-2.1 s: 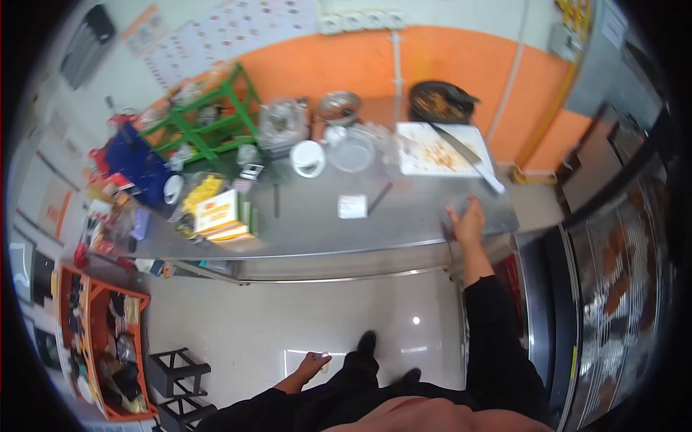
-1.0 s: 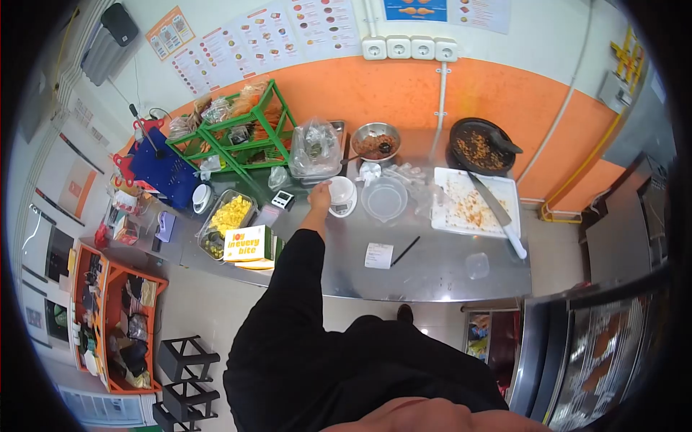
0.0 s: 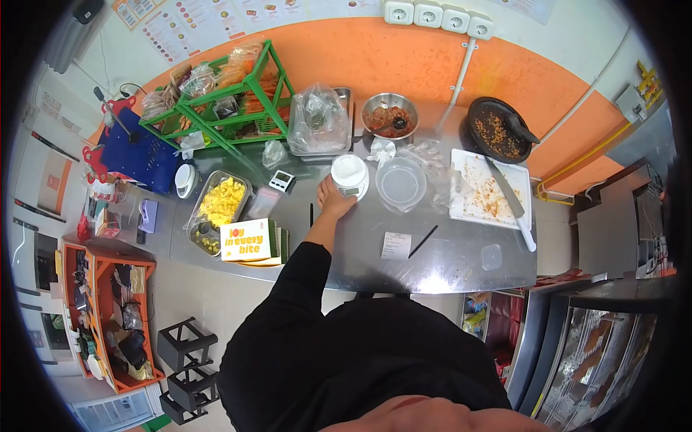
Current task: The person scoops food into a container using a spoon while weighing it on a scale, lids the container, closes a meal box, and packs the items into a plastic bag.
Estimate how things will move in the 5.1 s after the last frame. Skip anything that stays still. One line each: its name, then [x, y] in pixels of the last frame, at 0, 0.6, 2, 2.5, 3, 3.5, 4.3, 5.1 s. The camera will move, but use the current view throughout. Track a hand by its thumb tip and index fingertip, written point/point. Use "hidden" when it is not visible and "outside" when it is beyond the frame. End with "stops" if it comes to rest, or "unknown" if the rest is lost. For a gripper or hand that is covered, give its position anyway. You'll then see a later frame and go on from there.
sliding glass warmer door: [595, 362] [595, 362] [577, 416] outside stops
left hand: [354, 200]/[328, 175] [353, 199]/[337, 175] [348, 193]/[330, 171] [347, 191]/[329, 169] [348, 192]/[331, 169] [344, 206]/[328, 190] [557, 364]/[562, 364] [583, 375]/[582, 376]
right hand: [467, 354]/[469, 357] [453, 365]/[458, 365] [587, 378]/[594, 378] [569, 415]/[574, 419] [576, 383]/[569, 401] [574, 401]/[575, 400] [573, 399]/[570, 397] [565, 405]/[564, 402]

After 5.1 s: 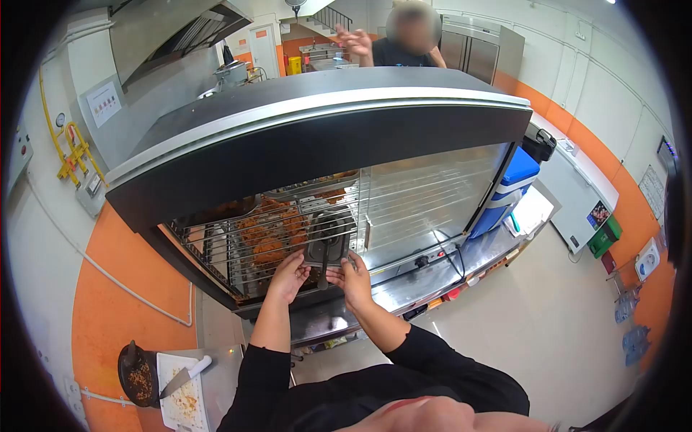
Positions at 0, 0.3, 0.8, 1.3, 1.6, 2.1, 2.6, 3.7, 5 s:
rectangular steel pan of meat: [328, 242] [328, 247] [294, 293] [240, 399] outside outside outside outside outside
steel pan lid: [328, 238] [328, 242] [278, 296] [231, 401] outside outside outside [180, 383] [183, 380]
black serving spoon: [325, 254] [325, 260] [313, 299] [248, 396] outside outside outside [193, 377] outside
left hand: [299, 254]/[304, 250] [299, 258]/[304, 251] [287, 308]/[289, 296] [249, 420]/[240, 413] outside outside outside outside outside
right hand: [343, 259]/[346, 251] [342, 264]/[348, 251] [331, 302]/[330, 284] [272, 394]/[264, 392] outside/[233, 425] outside outside [184, 379]/[184, 372] outside/[205, 430]

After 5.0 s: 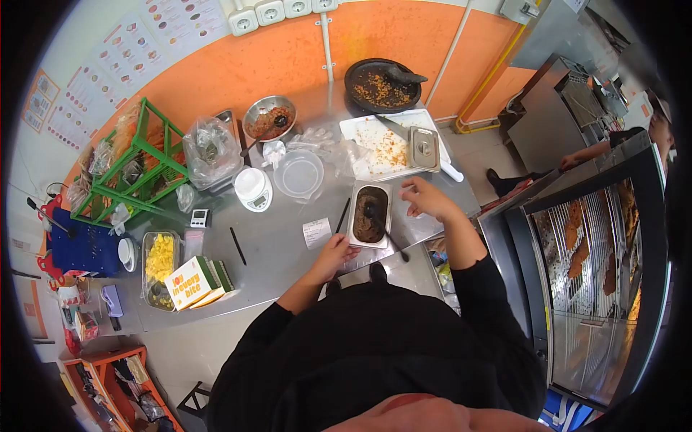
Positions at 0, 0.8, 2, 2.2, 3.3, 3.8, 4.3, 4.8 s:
rectangular steel pan of meat: [370, 215] [364, 215] [271, 244] stops
black serving spoon: [384, 230] [350, 228] [275, 258] [274, 253] [277, 260] [285, 260] [293, 259] [294, 249]
left hand: [347, 239]/[351, 239] [316, 230]/[318, 234] [255, 276]/[261, 277] [266, 277]/[272, 279] stops
right hand: [400, 193]/[404, 194] [407, 194]/[404, 193] [283, 208]/[281, 204] [269, 214]/[270, 205] [283, 262]/[284, 261] [287, 263]/[289, 260] [295, 259]/[296, 257] [306, 251]/[306, 251]

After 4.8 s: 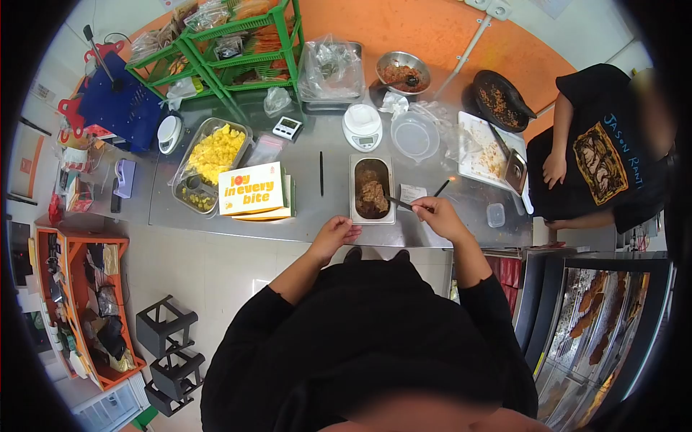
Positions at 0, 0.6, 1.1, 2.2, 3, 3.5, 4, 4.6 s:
black serving spoon: [397, 202] [397, 196] [393, 202] [393, 198] [395, 197] [406, 180] [398, 106] [390, 103]
left hand: [349, 219]/[351, 224] [333, 215]/[340, 219] [350, 143]/[337, 132] [367, 147]/[343, 116] [369, 146]/[343, 116] [354, 143]/[328, 119] [316, 223]/[314, 201] [307, 317]/[293, 303]
right hand: [415, 209]/[412, 208] [415, 203]/[411, 201] [410, 204]/[407, 201] [409, 197]/[407, 197] [415, 197]/[411, 195] [429, 186]/[424, 185] [416, 113]/[413, 114] [406, 107]/[402, 107]

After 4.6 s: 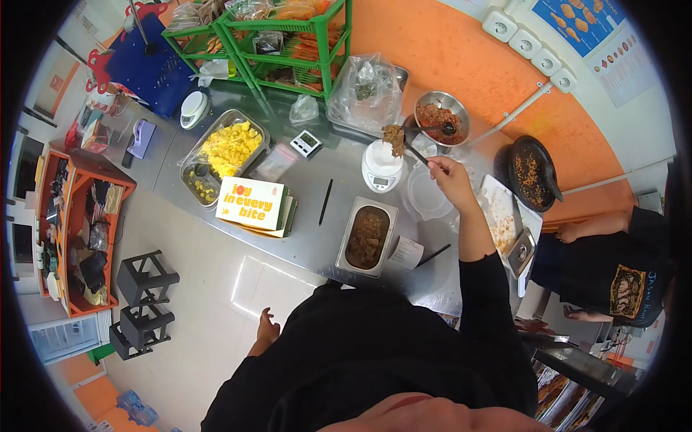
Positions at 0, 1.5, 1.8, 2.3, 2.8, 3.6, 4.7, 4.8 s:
black serving spoon: [416, 153] [414, 157] [398, 215] [373, 247] [381, 254] [415, 241] [410, 157] [411, 157]
left hand: [276, 324]/[267, 307] [278, 316]/[270, 304] [282, 307]/[276, 305] [336, 265]/[339, 270] [336, 266]/[340, 270] [325, 263]/[335, 270] [313, 270]/[322, 275] [314, 269]/[322, 276]
right hand: [430, 165]/[426, 163] [431, 169]/[427, 168] [423, 225]/[418, 220] [386, 265]/[385, 258] [401, 258]/[395, 256] [441, 250]/[433, 245] [428, 167]/[425, 162] [430, 166]/[426, 160]

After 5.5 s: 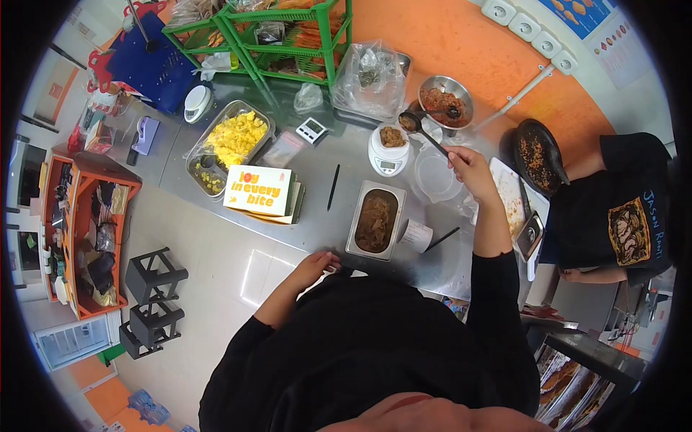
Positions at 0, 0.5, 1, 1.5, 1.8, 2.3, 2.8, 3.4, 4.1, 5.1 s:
black serving spoon: [430, 139] [408, 215] [414, 194] [411, 140] [408, 138] [424, 142] [401, 222] [421, 156] [413, 137] [414, 210]
left hand: [330, 254]/[338, 260] [341, 249]/[347, 258] [333, 235]/[341, 240] [370, 152]/[367, 150] [376, 144]/[373, 143] [365, 136]/[362, 140] [336, 224]/[335, 228] [349, 163]/[349, 162] [380, 143]/[374, 143] [337, 234]/[339, 238]
right hand: [451, 155]/[443, 150] [432, 224]/[424, 217] [441, 206]/[433, 199] [428, 153]/[425, 147] [428, 148]/[422, 144] [446, 151]/[438, 148] [432, 238]/[422, 228] [441, 167]/[437, 161] [433, 141]/[428, 137] [442, 220]/[436, 214]

